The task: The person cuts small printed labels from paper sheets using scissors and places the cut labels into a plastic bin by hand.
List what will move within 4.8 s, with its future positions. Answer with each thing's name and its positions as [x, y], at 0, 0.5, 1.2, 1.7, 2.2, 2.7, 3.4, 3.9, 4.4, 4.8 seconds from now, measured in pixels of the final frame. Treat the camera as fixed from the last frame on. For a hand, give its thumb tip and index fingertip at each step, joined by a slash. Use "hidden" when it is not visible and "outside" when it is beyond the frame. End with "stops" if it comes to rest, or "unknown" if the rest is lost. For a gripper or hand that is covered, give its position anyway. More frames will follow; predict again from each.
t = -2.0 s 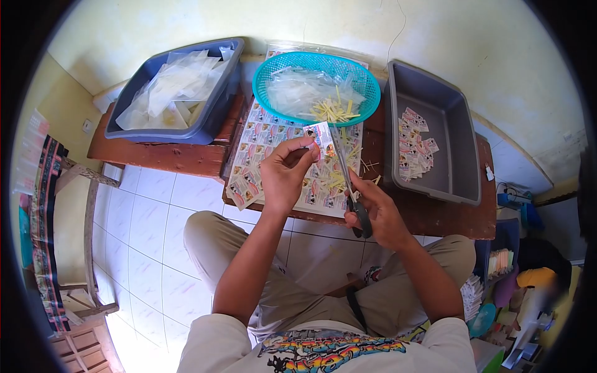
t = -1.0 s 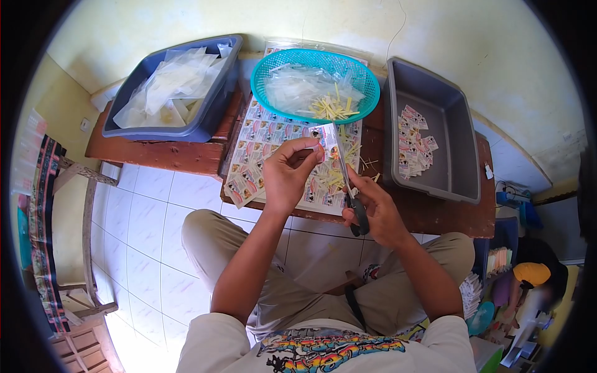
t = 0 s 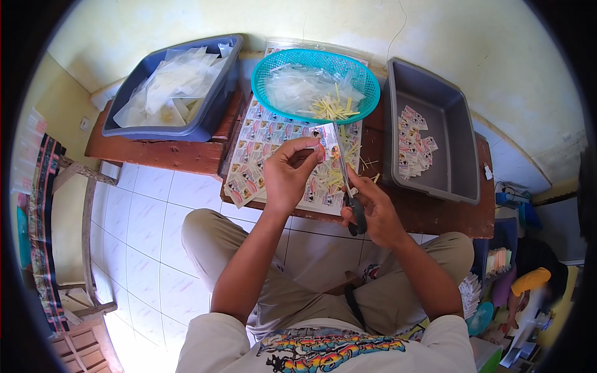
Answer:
small printed paper label: [323, 139] [322, 139] [322, 140] [323, 140] [328, 145] [324, 144] [324, 149] [326, 152] [334, 171] [331, 166]
left hand: [320, 154]/[316, 142] [319, 154]/[316, 141] [319, 155]/[315, 142] [319, 154]/[316, 142] [323, 158]/[320, 145] [318, 156]/[315, 143] [314, 155]/[315, 142] [314, 156]/[316, 143] [322, 169]/[331, 159] [322, 165]/[323, 147]
right hand: [337, 214]/[345, 165] [336, 215]/[344, 166] [337, 215]/[344, 167] [339, 213]/[344, 166] [338, 211]/[347, 162] [342, 208]/[349, 166] [354, 206]/[347, 176] [349, 208]/[346, 177] [346, 171]/[347, 155] [345, 166]/[346, 160]

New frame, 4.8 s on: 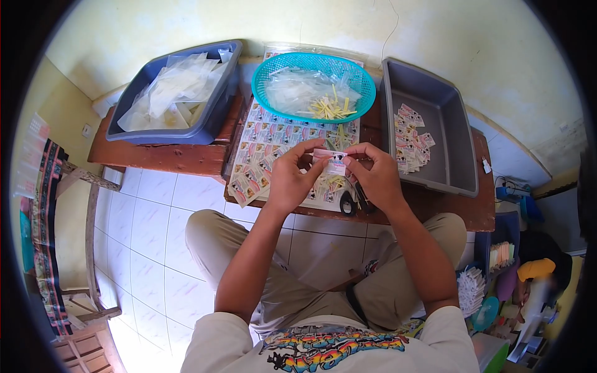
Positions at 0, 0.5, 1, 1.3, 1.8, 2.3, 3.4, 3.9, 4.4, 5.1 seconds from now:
small printed paper label: [330, 162] [331, 166] [334, 145] [332, 147] [331, 143] stops
left hand: [322, 161]/[322, 145] [322, 159]/[321, 140] [325, 161]/[320, 143] [324, 161]/[322, 149] [324, 156]/[321, 145] [326, 153]/[323, 142] stops
right hand: [344, 162]/[345, 156] [342, 165]/[343, 158] [346, 155]/[346, 145] [344, 161]/[345, 149] [354, 205]/[353, 177] [357, 202]/[354, 171] [347, 206]/[350, 164] stops

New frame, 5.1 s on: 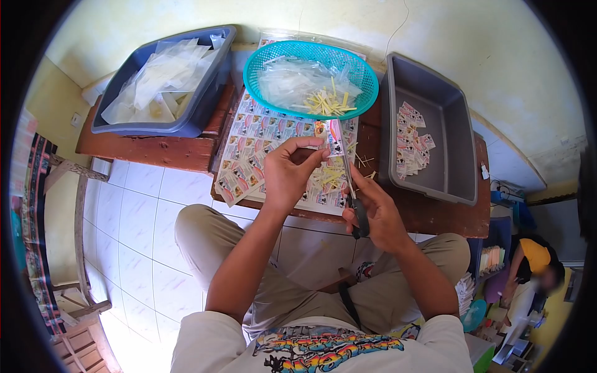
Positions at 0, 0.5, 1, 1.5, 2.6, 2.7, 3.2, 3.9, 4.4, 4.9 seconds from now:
black-handled scissors: [352, 188] [351, 189] [351, 188] [350, 188] [350, 188] [351, 188] [347, 181] [343, 178] [344, 181] [350, 190]
small printed paper label: [329, 139] [330, 138] [329, 138] [328, 137] [328, 138] [328, 138] [325, 136] [324, 136] [325, 136] [340, 148]
left hand: [325, 153]/[320, 142] [325, 152]/[321, 142] [324, 152]/[320, 142] [324, 152]/[320, 141] [324, 152]/[320, 140] [324, 152]/[320, 140] [320, 149]/[317, 138] [317, 150]/[316, 138] [318, 151]/[317, 139] [332, 165]/[331, 153]
right hand: [339, 214]/[348, 163] [339, 214]/[349, 164] [340, 214]/[348, 166] [339, 214]/[348, 165] [339, 214]/[347, 167] [339, 214]/[347, 166] [341, 211]/[344, 170] [348, 204]/[338, 176] [348, 207]/[341, 176] [353, 163]/[353, 153]

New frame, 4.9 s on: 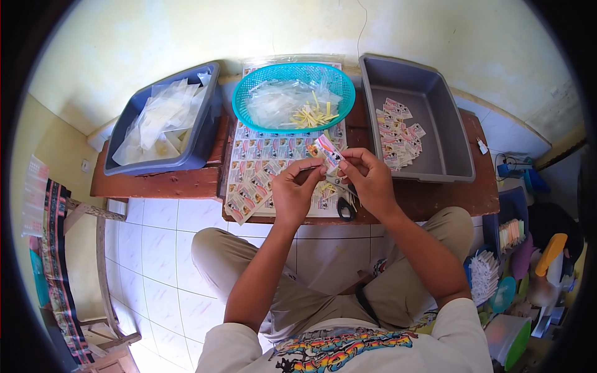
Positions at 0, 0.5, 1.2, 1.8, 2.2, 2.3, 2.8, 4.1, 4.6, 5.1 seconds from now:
small printed paper label: [326, 154] [326, 158] [318, 165] [312, 165] [314, 160] [315, 159] [312, 154] [309, 149] stops
left hand: [321, 170]/[319, 160] [322, 180]/[318, 161] [315, 179]/[312, 162] [304, 172]/[300, 158] [305, 166]/[301, 154] [306, 165]/[302, 153] [302, 161]/[298, 150] stops
right hand: [340, 164]/[340, 155] [340, 160]/[337, 153] [334, 158]/[328, 154] [334, 176]/[333, 156] [351, 209]/[343, 180] [351, 207]/[341, 179] [350, 208]/[338, 178] [335, 213]/[333, 168] stops

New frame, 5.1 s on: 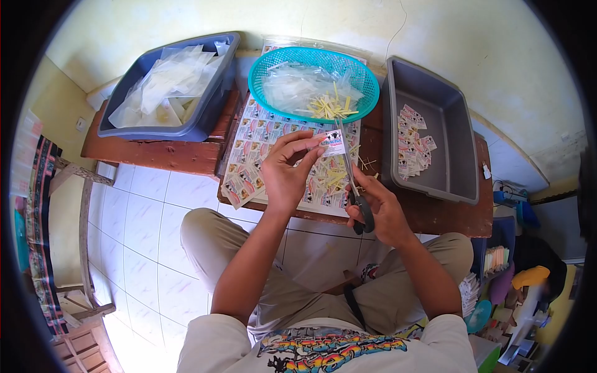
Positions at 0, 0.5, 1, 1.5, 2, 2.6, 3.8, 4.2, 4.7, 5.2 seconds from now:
small printed paper label: [330, 143] [331, 143] [328, 142] [329, 142] [329, 143] [328, 143] [328, 143] [327, 142] [331, 144] [370, 149]
left hand: [319, 152]/[317, 141] [320, 151]/[317, 139] [317, 150]/[315, 140] [318, 150]/[315, 140] [318, 150]/[316, 139] [318, 150]/[316, 140] [318, 150]/[315, 139] [316, 149]/[313, 137] [321, 150]/[318, 140] [361, 156]/[361, 143]
right hand: [344, 212]/[350, 165] [344, 212]/[350, 164] [343, 213]/[350, 165] [343, 214]/[349, 166] [344, 214]/[348, 167] [346, 213]/[348, 167] [346, 211]/[348, 168] [341, 212]/[347, 170] [350, 204]/[344, 173] [356, 204]/[351, 176]

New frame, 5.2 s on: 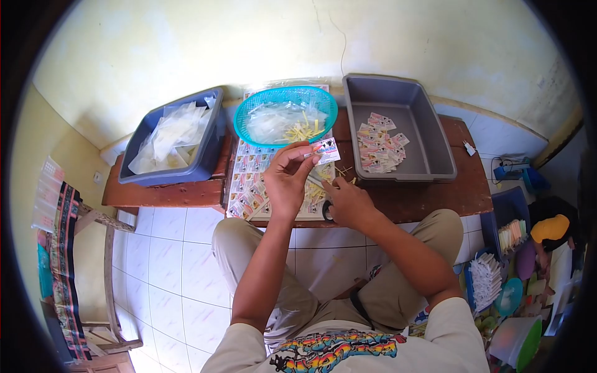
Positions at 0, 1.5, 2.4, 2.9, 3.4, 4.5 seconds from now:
small printed paper label: [323, 152] [384, 141] stops
left hand: [315, 159]/[312, 148] [382, 134]/[381, 124] [381, 141]/[383, 129] [379, 141]/[380, 131] [380, 132]/[379, 124] [269, 181]/[261, 163]
right hand: [335, 204]/[326, 182] [398, 133]/[396, 124] [398, 138]/[397, 127] [398, 141]/[399, 128] [394, 123]/[395, 108] [283, 174]/[280, 156]

